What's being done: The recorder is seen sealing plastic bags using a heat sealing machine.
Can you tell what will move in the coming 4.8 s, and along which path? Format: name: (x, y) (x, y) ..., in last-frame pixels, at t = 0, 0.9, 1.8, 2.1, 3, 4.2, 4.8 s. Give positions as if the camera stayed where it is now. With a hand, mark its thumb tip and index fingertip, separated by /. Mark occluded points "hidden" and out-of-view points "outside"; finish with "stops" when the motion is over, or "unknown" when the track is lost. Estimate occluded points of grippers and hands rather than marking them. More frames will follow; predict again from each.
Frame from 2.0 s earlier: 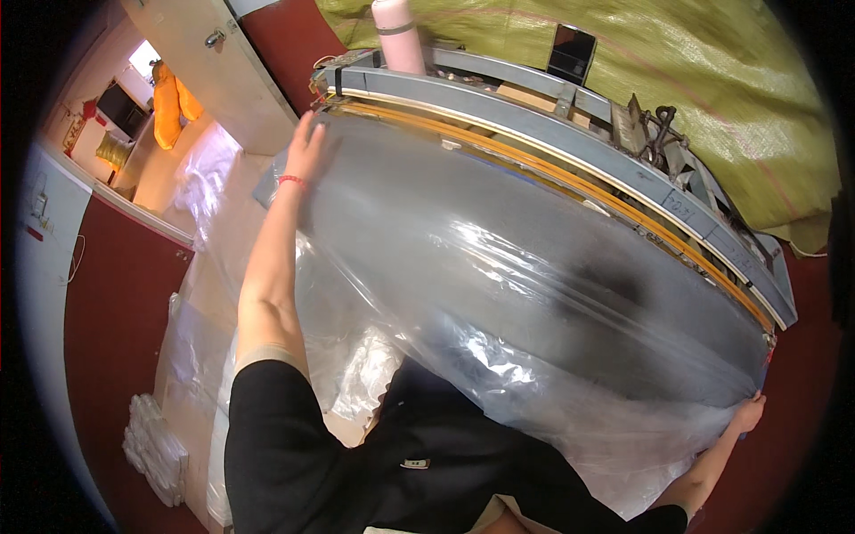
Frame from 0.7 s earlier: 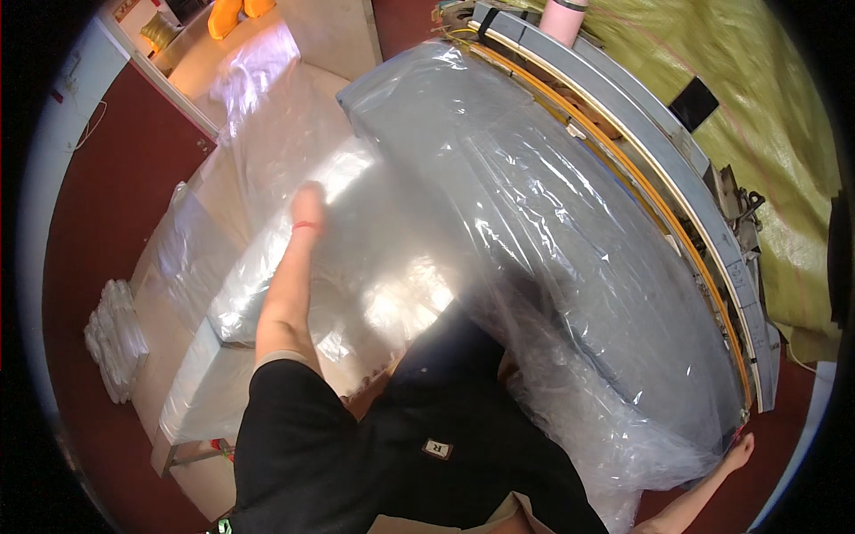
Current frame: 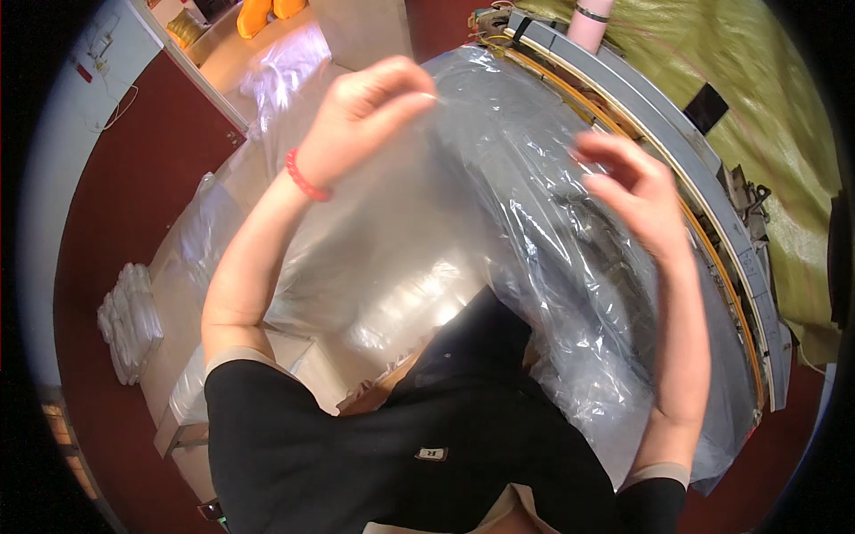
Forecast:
clear plastic bag: (381, 234) (379, 265) (416, 266) (454, 212) (663, 384) (671, 392) (663, 397)
left hand: (423, 103)/(422, 103) (455, 189)/(441, 177) (61, 201)/(46, 195) (245, 381)/(243, 376) (726, 313)/(712, 319) (721, 351)/(706, 358) (673, 323)/(670, 326)
right hand: (592, 179)/(587, 145) (475, 338)/(468, 322) unknown

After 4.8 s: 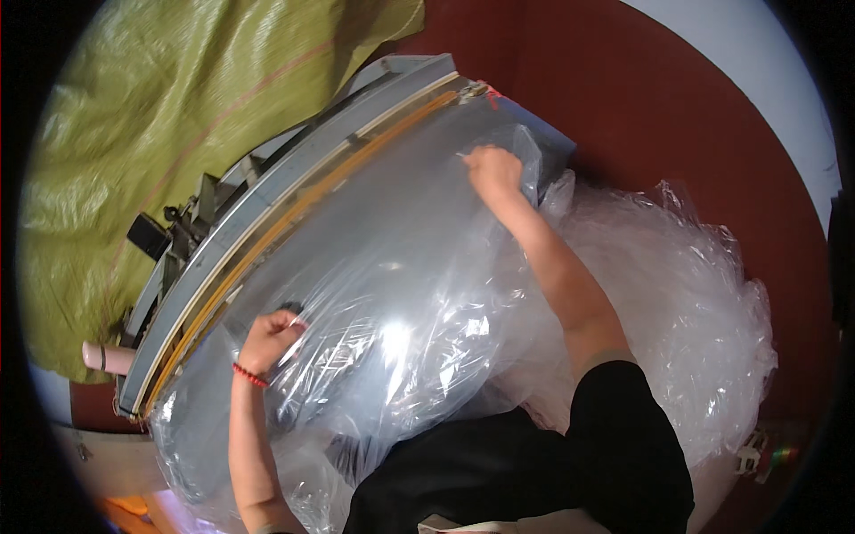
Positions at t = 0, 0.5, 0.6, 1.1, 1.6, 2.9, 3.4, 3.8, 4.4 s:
clear plastic bag: (394, 314) (399, 316) (386, 338) (317, 410) (373, 382) (341, 337) (335, 340) (318, 369) (351, 368)
left hand: (301, 328)/(305, 331) (298, 369)/(297, 364) (278, 420)/(284, 417) (133, 498)/(130, 500) (230, 466)/(217, 459) (159, 383)/(166, 387) (158, 393)/(162, 391) (153, 435)/(151, 436) (244, 437)/(217, 426)
right hand: (466, 158)/(475, 159) (517, 132)/(525, 130) (517, 128)/(524, 127) (518, 117)/(527, 115) (521, 114)/(532, 116) (429, 102)/(433, 107) (447, 99)/(454, 101) (268, 229)/(260, 199) (469, 138)/(476, 140)

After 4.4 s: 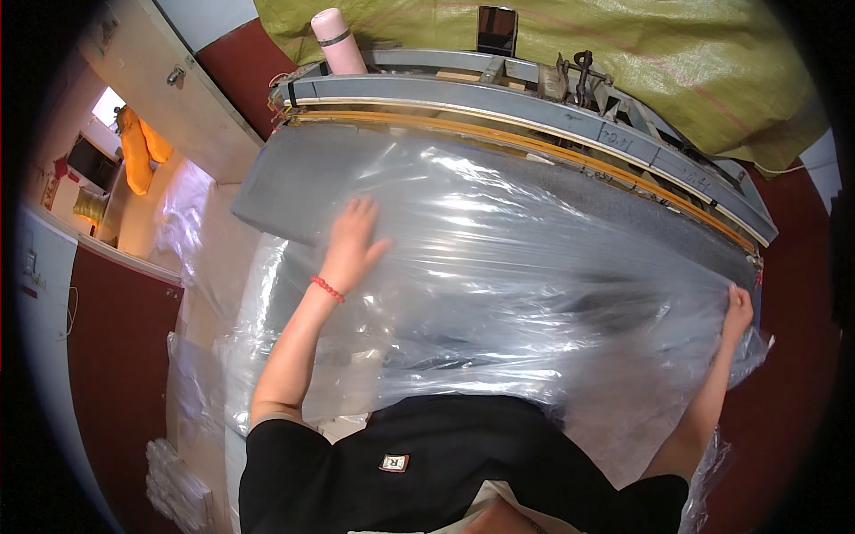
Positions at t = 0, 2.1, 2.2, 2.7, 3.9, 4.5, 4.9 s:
clear plastic bag: (501, 294) (539, 272) (543, 280) (543, 308) (546, 250) (543, 251) (515, 268)
left hand: (389, 241)/(376, 204) (348, 115)/(350, 116) (345, 135)/(344, 132) (465, 391)/(471, 381) (625, 128)/(622, 71) (628, 111)/(616, 103) (587, 171)/(597, 168)
right hand: (735, 285)/(734, 290) (744, 243)/(745, 244) (759, 289)/(769, 289) (757, 352)/(754, 351) (694, 176)/(696, 178) (650, 144)/(644, 136) (632, 120)/(625, 118)

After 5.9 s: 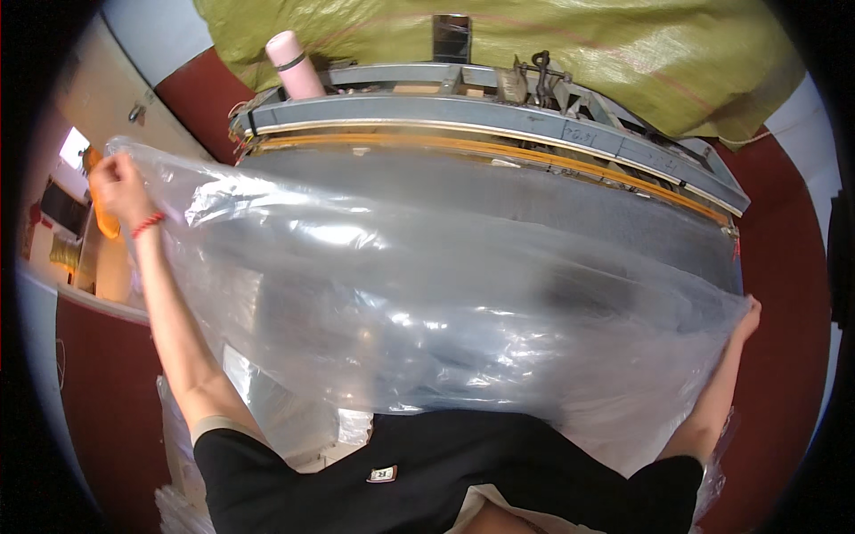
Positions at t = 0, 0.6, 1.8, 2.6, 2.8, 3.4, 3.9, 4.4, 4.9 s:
clear plastic bag: (448, 307) (511, 302) (568, 313) (455, 312) (477, 315) (464, 320) (447, 285) (456, 304) (474, 311)
left hand: (127, 156)/(121, 159) (241, 171)/(231, 169) (495, 383)/(539, 338) (105, 207)/(104, 201) (189, 239)/(184, 235) (161, 245)/(164, 249) (306, 249)/(300, 199) (347, 224)/(350, 199) (349, 182)/(347, 173)
right hand: (752, 297)/(750, 298) (739, 286)/(738, 291) (740, 276)/(736, 280) (743, 283)/(739, 284) (741, 282)/(737, 285) (743, 283)/(741, 283) (743, 286)/(741, 289) (743, 287)/(741, 288) (764, 315)/(759, 311)

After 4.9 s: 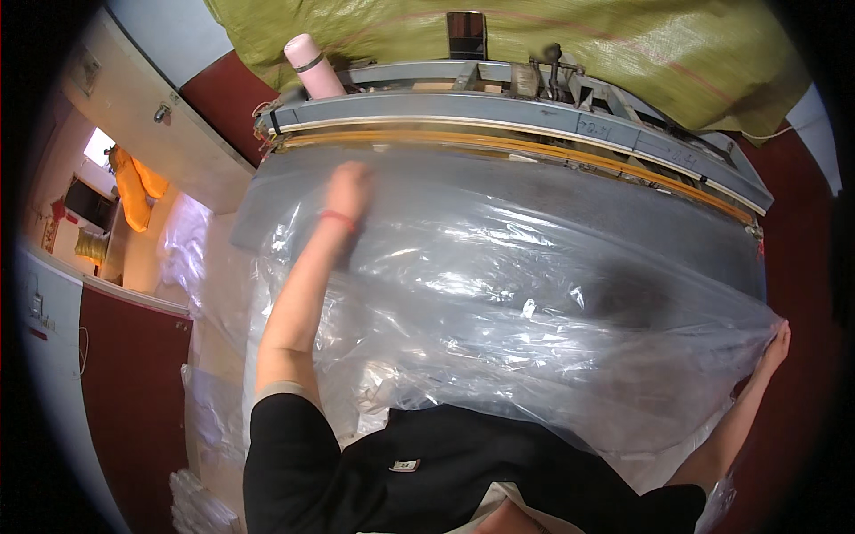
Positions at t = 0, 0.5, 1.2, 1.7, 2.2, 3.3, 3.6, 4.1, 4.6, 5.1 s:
clear plastic bag: (494, 307) (551, 273) (556, 263) (558, 271) (461, 329) (528, 318) (560, 318) (565, 326) (600, 337) (565, 343)
left hand: (370, 178)/(367, 169) (315, 145)/(318, 152) (305, 141)/(311, 144) (330, 149)/(331, 148) (327, 195)/(325, 188) (227, 165)/(222, 163) (283, 178)/(271, 168) (569, 262)/(581, 241) (680, 355)/(688, 339) (609, 314)/(625, 303)
right hand: (785, 321)/(781, 317) (754, 234)/(751, 238) (752, 222)/(750, 224) (774, 259)/(774, 258) (465, 190)/(469, 157) (774, 314)/(772, 324) (765, 310)/(766, 314) (765, 309)/(766, 311) stops

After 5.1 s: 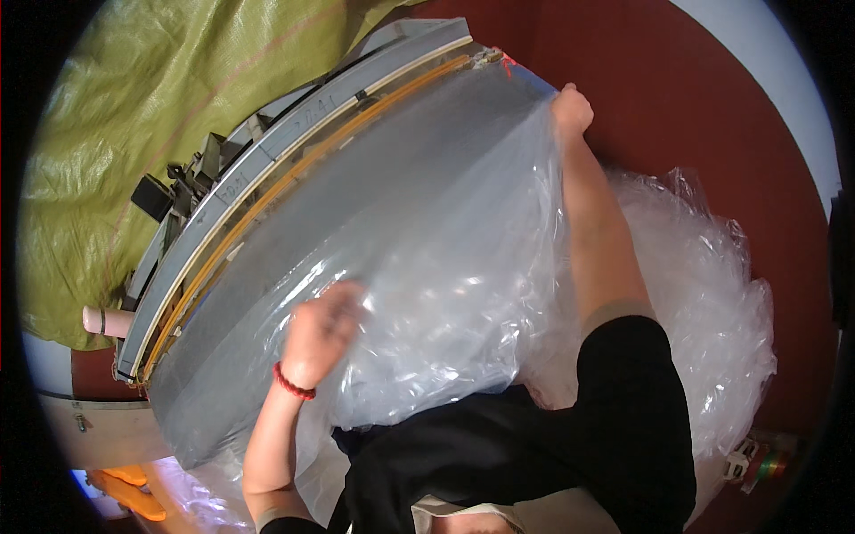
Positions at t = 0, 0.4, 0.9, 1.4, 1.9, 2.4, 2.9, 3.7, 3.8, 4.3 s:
clear plastic bag: (427, 314) (419, 304) (381, 365) (379, 331) (276, 399) (311, 377) (333, 368) (345, 369) stops
left hand: (350, 310)/(355, 286) (474, 388)/(479, 356) (227, 477)/(212, 468) (188, 486)/(191, 470) (137, 503)/(143, 507) (202, 460)/(187, 442) (215, 403)/(202, 391) (195, 397)/(191, 400) (197, 396)/(193, 399) (182, 395)/(180, 393)
right hand: (566, 98)/(569, 96) (566, 95)/(569, 95) (556, 90)/(566, 90) (559, 89)/(569, 90) (560, 88)/(570, 91) (564, 89)/(574, 90) (574, 88)/(583, 91) (606, 83)/(604, 86) stops

